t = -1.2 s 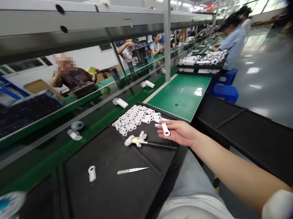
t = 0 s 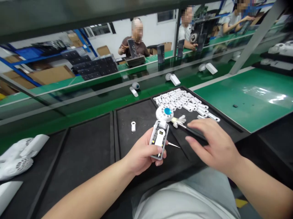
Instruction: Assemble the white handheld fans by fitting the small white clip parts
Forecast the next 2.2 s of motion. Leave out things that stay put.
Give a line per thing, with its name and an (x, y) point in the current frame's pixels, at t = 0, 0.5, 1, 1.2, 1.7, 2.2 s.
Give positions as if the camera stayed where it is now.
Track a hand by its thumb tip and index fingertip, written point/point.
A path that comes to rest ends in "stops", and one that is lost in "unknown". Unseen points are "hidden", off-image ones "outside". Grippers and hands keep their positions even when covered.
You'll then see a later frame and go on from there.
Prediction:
white handheld fan with blue hub and open handle: (161, 133) (139, 117) (150, 115) (149, 119) (152, 118) (140, 128)
small white clip plate: (160, 138) (142, 124) (151, 128) (151, 131) (152, 139) (141, 140)
hammer with glove-wrapped head: (187, 128) (183, 135) (178, 145) (199, 145) (173, 148) (182, 128)
left hand: (165, 148)/(163, 134) (150, 134)/(144, 118) (159, 141)/(152, 120) (158, 143)/(152, 124) (159, 147)/(153, 127) (147, 128)/(147, 123)

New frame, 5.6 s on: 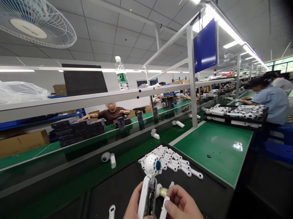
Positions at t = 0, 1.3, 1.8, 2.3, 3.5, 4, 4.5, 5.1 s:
white handheld fan with blue hub and open handle: hidden (129, 178) (133, 177) (139, 182) (134, 182) hidden hidden (158, 200)
small white clip plate: hidden (131, 187) (135, 191) (139, 201) (135, 191) hidden hidden (162, 206)
hammer with glove-wrapped head: (166, 192) (208, 174) (210, 207) hidden (173, 193) stops
metal tweezers: outside outside outside outside outside (155, 201) (159, 180) (163, 218)

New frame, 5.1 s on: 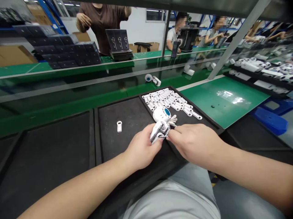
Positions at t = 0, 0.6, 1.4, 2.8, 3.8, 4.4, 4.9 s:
white handheld fan with blue hub and open handle: (160, 125) (161, 127) (163, 130) (138, 111) (157, 123) (159, 126) (157, 123)
small white clip plate: (163, 129) (164, 132) (165, 136) (140, 117) (160, 129) (161, 133) (158, 132)
metal tweezers: (166, 136) (166, 138) (167, 141) (151, 151) (162, 136) (163, 140) (160, 135)
left hand: (159, 139)/(161, 127) (160, 141)/(162, 131) (162, 144)/(164, 136) (149, 121)/(143, 112) (157, 138)/(160, 125) (159, 143)/(161, 136) (158, 138)/(159, 131)
right hand: (173, 137)/(176, 141) (177, 142)/(176, 144) (179, 146)/(178, 148) (159, 139)/(155, 133) (170, 136)/(175, 143) (181, 147)/(175, 149) (174, 137)/(173, 139)

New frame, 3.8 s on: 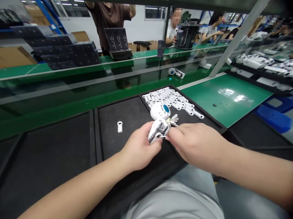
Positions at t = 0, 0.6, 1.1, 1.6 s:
white handheld fan with blue hub and open handle: (159, 123) (161, 126) (158, 123) (139, 110)
small white clip plate: (162, 128) (163, 133) (160, 132) (141, 115)
metal tweezers: (164, 136) (165, 140) (163, 135) (154, 155)
left hand: (159, 139)/(162, 125) (162, 143)/(164, 136) (160, 138)/(161, 130) (148, 124)/(144, 110)
right hand: (173, 136)/(177, 143) (184, 148)/(178, 149) (177, 137)/(175, 139) (168, 132)/(171, 124)

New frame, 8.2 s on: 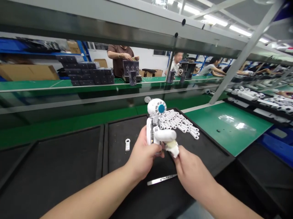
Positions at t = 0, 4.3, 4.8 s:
white handheld fan with blue hub and open handle: (154, 122) hidden (143, 134)
small white clip plate: (157, 136) hidden (146, 142)
hammer with glove-wrapped head: (173, 149) (174, 140) hidden
right hand: (180, 153)/(178, 161) (168, 154)/(174, 137) unknown

